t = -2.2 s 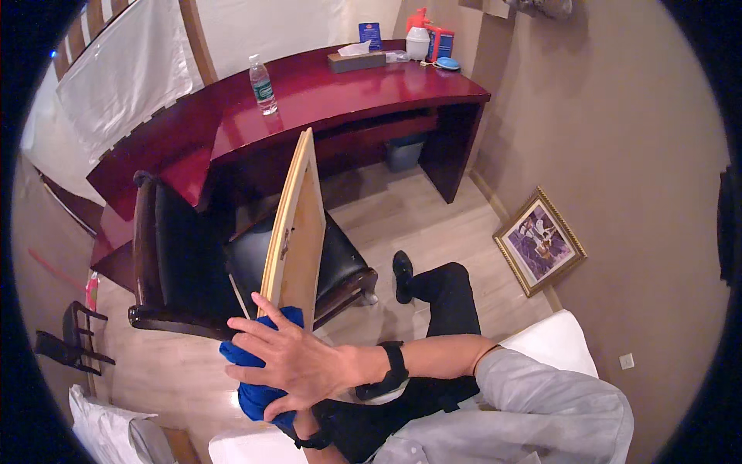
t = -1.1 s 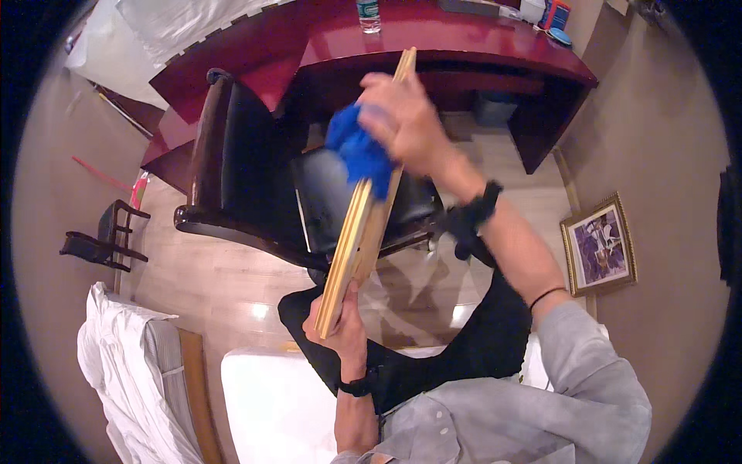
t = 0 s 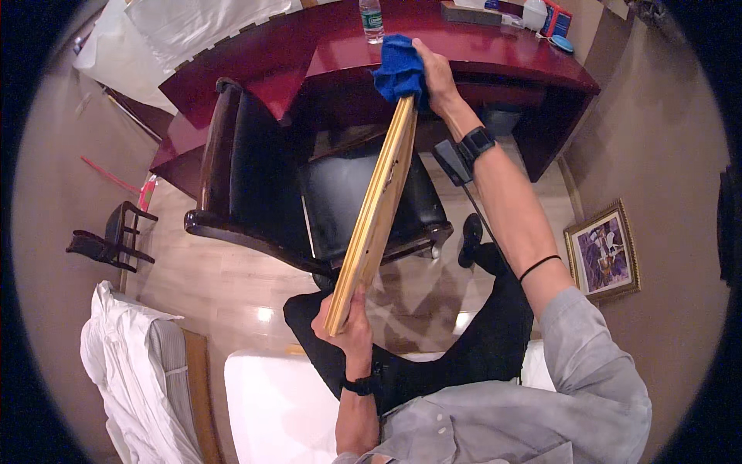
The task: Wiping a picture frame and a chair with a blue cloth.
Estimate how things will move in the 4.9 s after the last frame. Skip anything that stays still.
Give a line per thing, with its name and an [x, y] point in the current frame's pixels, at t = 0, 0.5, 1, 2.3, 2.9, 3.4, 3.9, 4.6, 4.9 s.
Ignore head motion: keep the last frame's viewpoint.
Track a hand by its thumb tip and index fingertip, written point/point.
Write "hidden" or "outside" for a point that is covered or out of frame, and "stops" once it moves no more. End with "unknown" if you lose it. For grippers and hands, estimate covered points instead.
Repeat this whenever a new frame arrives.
gold-framed abstract picture: [377, 209] [397, 195] [406, 138] [388, 227] [394, 196] [384, 235] [396, 207] [359, 253] [396, 207]
blue cloth: [399, 72] [462, 23] [332, 267] [398, 157] [440, 71] [389, 178] [433, 87] [357, 217] [435, 77]
left hand: [357, 288]/[348, 288] [365, 287]/[350, 277] [381, 276]/[354, 257] [371, 290]/[364, 276] [372, 281]/[360, 276] [375, 279]/[362, 274] [384, 277]/[369, 269] [357, 282]/[350, 278] [381, 282]/[370, 275]
right hand: [415, 44]/[399, 53] [426, 17]/outside [327, 297]/[336, 268] [404, 144]/[403, 137] [454, 53]/[459, 49] [396, 169]/[404, 157] [438, 72]/[448, 69] [365, 216]/[372, 196] [447, 61]/[446, 59]

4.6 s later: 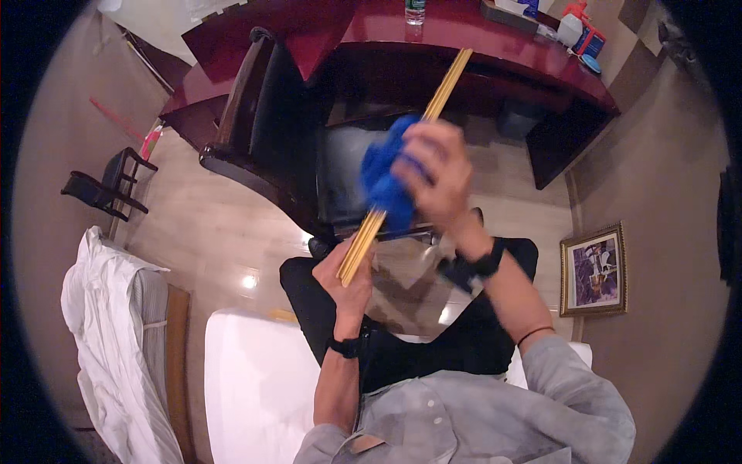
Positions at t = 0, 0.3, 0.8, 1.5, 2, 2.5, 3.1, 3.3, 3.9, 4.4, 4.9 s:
gold-framed abstract picture: [377, 215] [421, 174] [448, 155] [397, 174] [397, 176] [406, 167] [389, 175] [415, 175] [534, 221] [639, 222] [602, 259]
blue cloth: [388, 174] [476, 63] [575, 49] [332, 283] [426, 96] [349, 259] [488, 96] [453, 210] [523, 264] [650, 275] [623, 287]
left hand: [369, 244]/[363, 240] [395, 247]/[384, 240] [393, 268]/[381, 262] [381, 283]/[362, 253] [367, 263]/[355, 265] [371, 256]/[358, 249] [350, 269]/[337, 267] [393, 269]/[383, 266] [473, 303]/[475, 289] [493, 268]/[510, 234] [388, 288]/[386, 266]
right hand: [396, 174]/[408, 155] [490, 51]/[489, 49] [562, 50]/[549, 51] [321, 329]/[323, 297] [435, 86]/[438, 77] [341, 288]/[351, 265] [490, 87]/[481, 87] [483, 163]/[460, 163] [527, 210]/[519, 211] [661, 238]/[656, 242] [613, 259]/[618, 259]

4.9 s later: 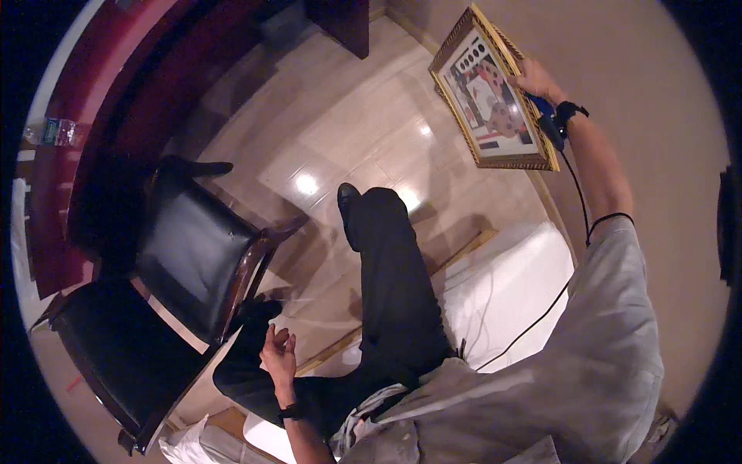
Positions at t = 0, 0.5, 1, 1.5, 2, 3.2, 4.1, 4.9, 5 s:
blue cloth: [543, 107] [532, 98] [550, 97] [404, 120] [219, 260] [253, 357] [278, 353] stops
left hand: [290, 341]/[272, 326] [297, 343]/[278, 328] [298, 343]/[281, 329] [253, 365]/[237, 358] [198, 422]/[193, 419] [249, 363]/[240, 349] [247, 372]/[244, 355] [240, 376]/[240, 364] [239, 375]/[239, 364]
right hand: [504, 82]/[511, 73] [505, 91]/[508, 79] [517, 83]/[521, 79] [416, 99]/[393, 101] [195, 250]/[199, 242] [278, 357]/[264, 336] [272, 310]/[259, 316] [287, 302]/[277, 288] [285, 301]/[275, 287]

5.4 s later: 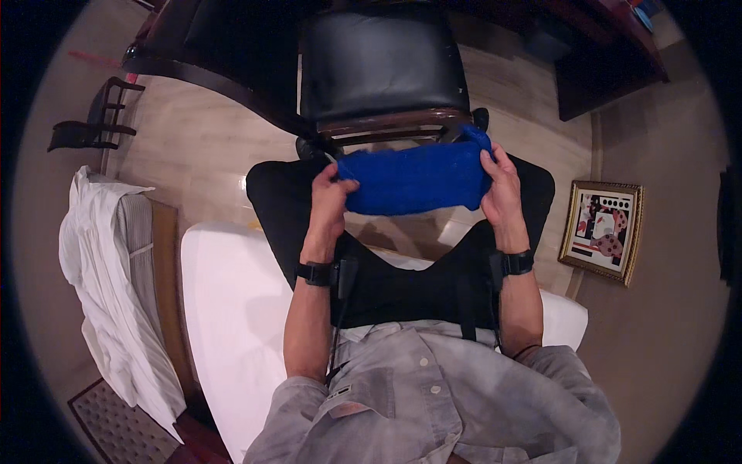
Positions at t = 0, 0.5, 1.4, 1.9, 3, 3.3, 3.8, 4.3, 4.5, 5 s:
blue cloth: [414, 179] [452, 196] [399, 196] [418, 184] [414, 180] [394, 195] [428, 137] [367, 127] [335, 134] [450, 117]
left hand: [357, 179]/[352, 163] [437, 214]/[436, 168] [358, 174]/[382, 164] [373, 178]/[355, 164] [396, 171]/[397, 187] [397, 190]/[398, 183] [372, 166]/[370, 151] [294, 168]/[286, 165] [300, 171]/[292, 167] [309, 167]/[301, 163]
right hand: [480, 153]/[473, 143] [465, 167]/[451, 165] [441, 171]/[429, 172] [460, 156]/[477, 146] [434, 163]/[443, 152] [402, 198]/[406, 185] [449, 114]/[436, 113] [362, 150]/[356, 130] [332, 158]/[324, 137] [442, 149]/[435, 118]

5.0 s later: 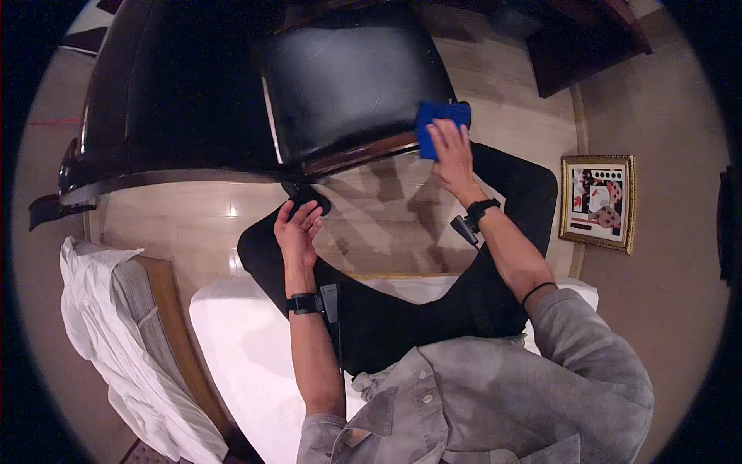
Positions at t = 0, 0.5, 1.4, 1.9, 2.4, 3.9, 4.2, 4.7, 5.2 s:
blue cloth: [441, 125] [460, 101] [293, 184] [367, 155] [227, 238] hidden [101, 247] [88, 77] [152, 274]
wooden chair with black leather padding: [269, 99] [269, 99] [258, 111] [258, 166] [230, 143] [208, 191] [175, 172] [195, 183] [209, 179]
left hand: [303, 208]/[292, 202] [197, 208]/[193, 201] [190, 185]/[185, 164] [203, 343]/[167, 329] [152, 390]/[133, 334] [83, 319]/[71, 287] [123, 329]/[112, 291] [156, 315]/[117, 279] [131, 309]/[113, 278]
right hand: [436, 160]/[425, 130] [472, 89]/[459, 87] [310, 214]/[283, 180] [367, 176]/[366, 148] [268, 311]/[209, 254] unknown

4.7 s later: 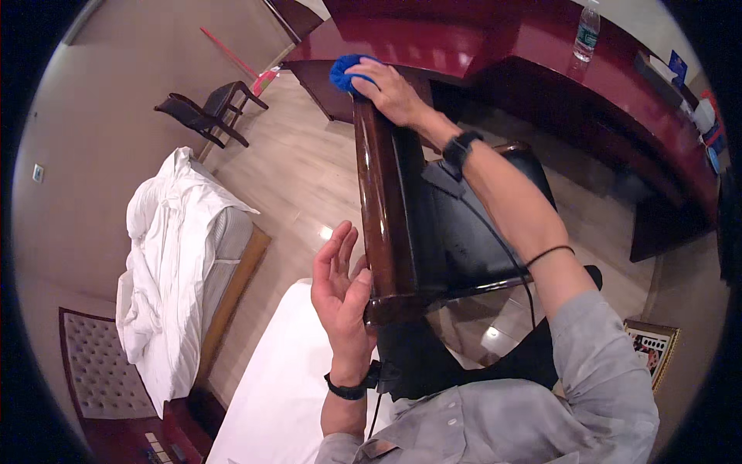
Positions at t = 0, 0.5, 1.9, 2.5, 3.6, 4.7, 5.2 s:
blue cloth: [350, 73] [389, 251] [374, 97] [392, 109] [433, 286] [404, 153] [411, 192]
wooden chair with black leather padding: [435, 220] [446, 225] [464, 181] [460, 179] [478, 189] [481, 196] [487, 216]
left hand: [366, 274]/[340, 234] [338, 258]/[320, 229] [378, 319]/[315, 256] [364, 329]/[347, 266] [349, 316]/[335, 256] [339, 317]/[319, 275] [348, 295]/[324, 251]
right hand: [354, 85]/[349, 73] [393, 317]/[376, 277] [365, 112]/[367, 93] [385, 117]/[383, 105] [428, 295]/[429, 287] [390, 161]/[391, 142] [411, 196]/[411, 188]

